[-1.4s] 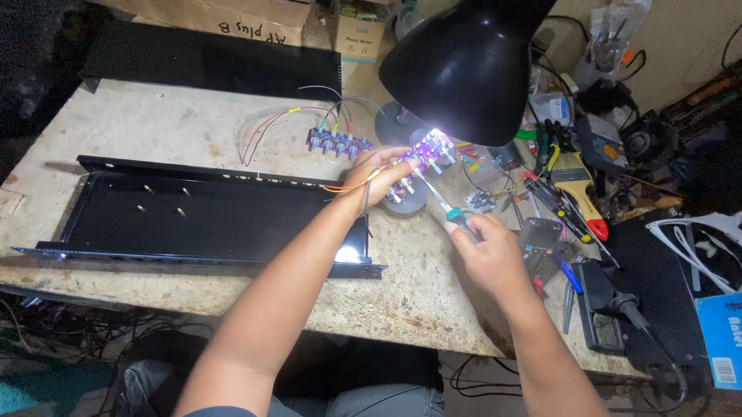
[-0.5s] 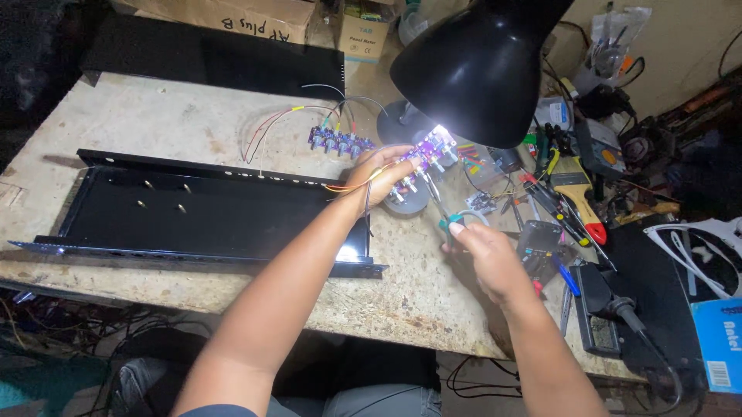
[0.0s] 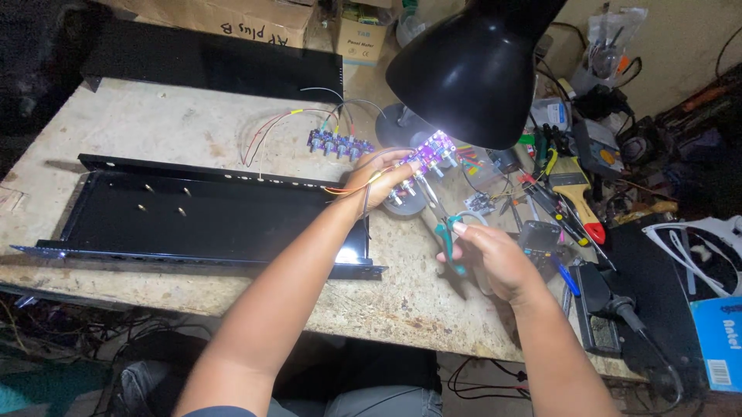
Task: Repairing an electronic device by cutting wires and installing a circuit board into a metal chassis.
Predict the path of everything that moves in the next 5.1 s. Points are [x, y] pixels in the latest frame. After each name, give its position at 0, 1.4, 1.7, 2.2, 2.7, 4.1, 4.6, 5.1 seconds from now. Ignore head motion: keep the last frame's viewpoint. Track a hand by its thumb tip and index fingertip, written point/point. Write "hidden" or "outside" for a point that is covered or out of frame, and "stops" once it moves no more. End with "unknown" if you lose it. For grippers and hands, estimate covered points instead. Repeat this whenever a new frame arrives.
purple circuit board with potentiometers and wires: [421, 160] [416, 156] [417, 155] [409, 156] [402, 161] [400, 167] [404, 167] [411, 158]
teal-handled needle-nose pliers: [445, 224] [453, 239] [422, 258] [422, 258] [422, 258] [422, 258] [422, 258] [440, 255]
left hand: [416, 167]/[412, 152] [413, 164]/[409, 152] [413, 161]/[411, 148] [409, 154]/[403, 140] [414, 158]/[406, 139] [413, 166]/[406, 153] [415, 163]/[403, 145] [414, 157]/[407, 145]
right hand: [452, 224]/[450, 251] [446, 263]/[465, 269] [413, 277]/[437, 277] [424, 164]/[419, 164] [418, 163]/[418, 164] [423, 169]/[420, 168] [429, 227]/[448, 215] [455, 264]/[456, 272]

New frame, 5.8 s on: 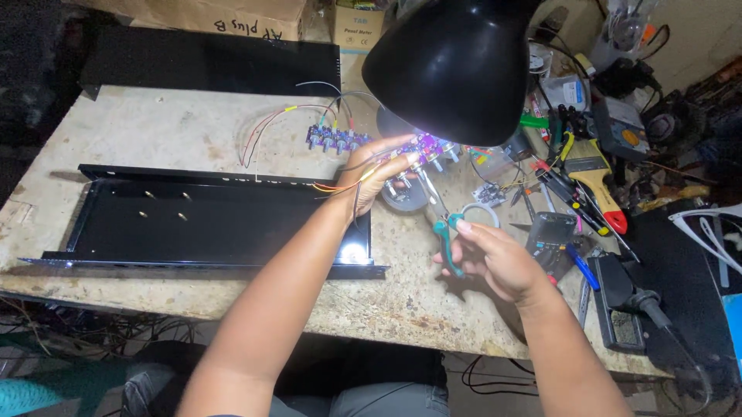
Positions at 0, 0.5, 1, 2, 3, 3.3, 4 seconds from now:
purple circuit board with potentiometers and wires: [421, 152] [422, 149] [422, 148] [421, 148] [410, 148] [411, 148] [407, 158]
teal-handled needle-nose pliers: [445, 221] [446, 218] [445, 216] [446, 216] [471, 235] [445, 250] [441, 250]
right hand: [461, 224]/[448, 247] [460, 219]/[447, 244] [459, 217]/[447, 245] [460, 217]/[452, 243] [463, 253]/[477, 266] [427, 278]/[450, 268] [420, 163]/[416, 168]

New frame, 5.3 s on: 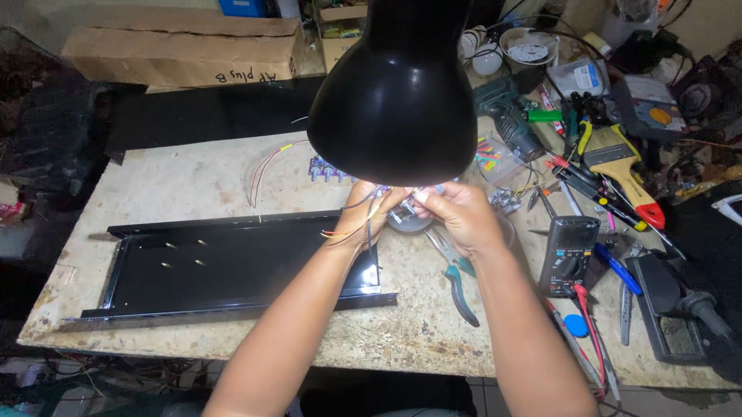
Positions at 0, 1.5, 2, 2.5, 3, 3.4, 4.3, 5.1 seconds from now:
purple circuit board with potentiometers and wires: [406, 190] [421, 192] [420, 191] [418, 191] [422, 187] stops
left hand: [413, 185]/[405, 169] [424, 186]/[420, 175] [426, 186]/[419, 167] [421, 184]/[416, 171] [423, 190]/[416, 174] [417, 187]/[413, 174] [426, 191]/[419, 172] [418, 181]/[413, 168]
right hand: [415, 196]/[416, 194] [421, 207]/[427, 203] [417, 212]/[429, 208] [425, 203]/[425, 208] [417, 212]/[425, 203] [425, 199]/[419, 204] [419, 210]/[434, 203] [416, 202]/[420, 203]

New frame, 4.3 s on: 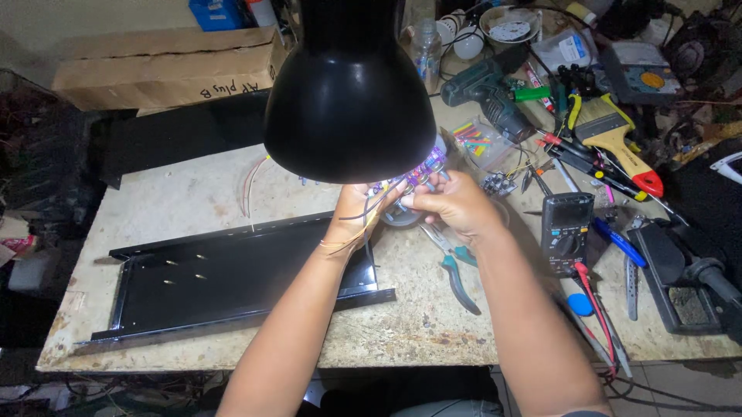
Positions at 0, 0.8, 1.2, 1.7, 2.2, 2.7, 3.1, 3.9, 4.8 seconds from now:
purple circuit board with potentiometers and wires: [412, 177] [408, 178] [407, 179] [400, 180] [393, 182] [384, 181] stops
left hand: [411, 182]/[403, 164] [403, 173]/[397, 160] [404, 172]/[398, 162] [399, 174]/[394, 163] [397, 170]/[391, 161] [394, 169]/[388, 159] [395, 167]/[390, 159] [396, 166]/[390, 156] [390, 166]/[383, 157]
right hand: [408, 202]/[421, 193] [402, 194]/[407, 194] [402, 197]/[408, 191] [405, 185]/[402, 189] [404, 182]/[408, 181] [407, 177]/[410, 173] [406, 179]/[415, 168] [405, 179]/[416, 167] [408, 181]/[425, 164]

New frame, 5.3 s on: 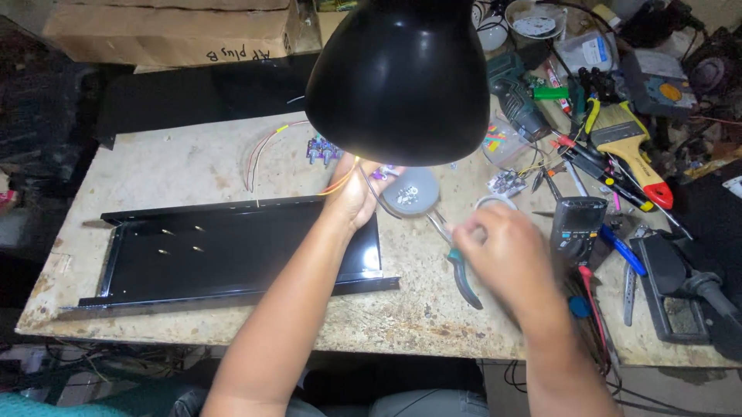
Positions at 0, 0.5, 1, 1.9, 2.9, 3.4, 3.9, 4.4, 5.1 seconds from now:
purple circuit board with potentiometers and wires: [378, 173] [382, 157] [394, 154] [410, 155] [414, 157] [411, 156] [390, 155] [389, 158] [383, 167]
teal-handled needle-nose pliers: [456, 251] [477, 249] [435, 227] [446, 227] [444, 230] [447, 224] [462, 253] [438, 265] [441, 267]
left hand: [389, 153]/[379, 133] [382, 158]/[377, 136] [388, 166]/[390, 145] [394, 172]/[395, 152] [397, 174]/[404, 152] [392, 170]/[396, 151] [383, 162]/[385, 143] [388, 163]/[388, 143] [389, 159]/[386, 140]
right hand: [453, 233]/[465, 239] [482, 263]/[501, 267] [447, 231]/[442, 262] [467, 219]/[479, 252] [466, 225]/[478, 254] [454, 227]/[461, 259] [453, 280]/[474, 282] [430, 255]/[451, 263] [402, 166]/[398, 169]

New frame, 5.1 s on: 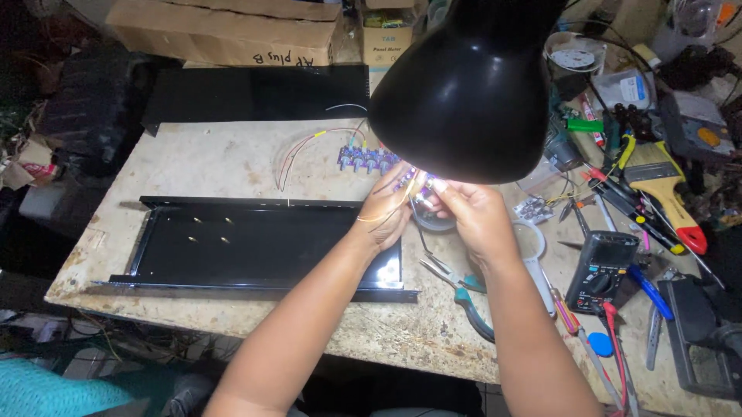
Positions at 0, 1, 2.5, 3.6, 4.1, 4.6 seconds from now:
purple circuit board with potentiometers and wires: [417, 182] [428, 192] [434, 190] stops
left hand: [424, 174]/[422, 156] [439, 193]/[436, 183] [439, 197]/[439, 185] stops
right hand: [437, 183]/[432, 184] [446, 193]/[446, 189] [457, 186]/[463, 180] [453, 189]/[451, 182] [453, 191]/[454, 186] [456, 192]/[454, 191]

